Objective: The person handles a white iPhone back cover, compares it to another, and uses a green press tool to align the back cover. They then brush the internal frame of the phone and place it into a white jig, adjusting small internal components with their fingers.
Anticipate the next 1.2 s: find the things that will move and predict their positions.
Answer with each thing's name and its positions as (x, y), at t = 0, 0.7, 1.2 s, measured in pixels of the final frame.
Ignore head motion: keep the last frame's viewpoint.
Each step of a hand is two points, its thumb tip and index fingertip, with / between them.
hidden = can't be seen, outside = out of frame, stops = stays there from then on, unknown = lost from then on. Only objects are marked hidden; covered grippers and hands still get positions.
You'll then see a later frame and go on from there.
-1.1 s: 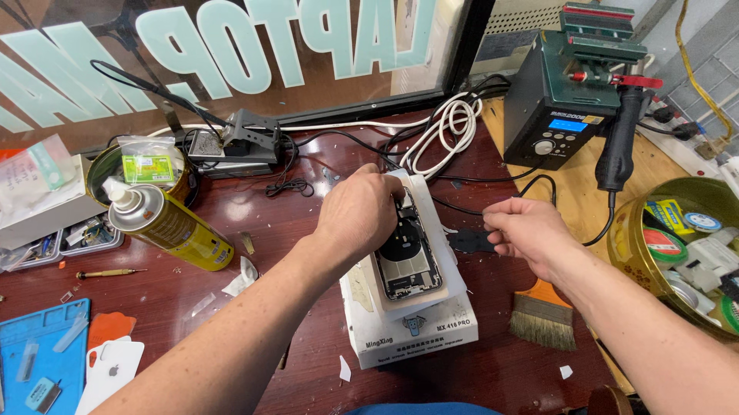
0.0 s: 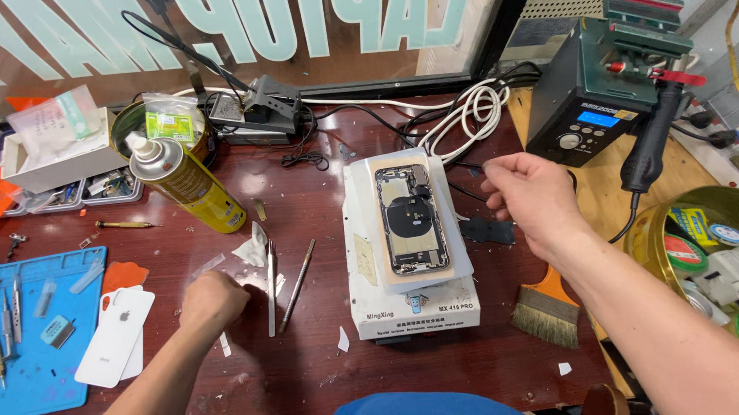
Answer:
left hand: (244, 293)/(241, 295) (249, 279)/(250, 290) (107, 307)/(111, 312)
right hand: (489, 164)/(484, 167) (271, 227)/(269, 219) (131, 262)/(140, 256)

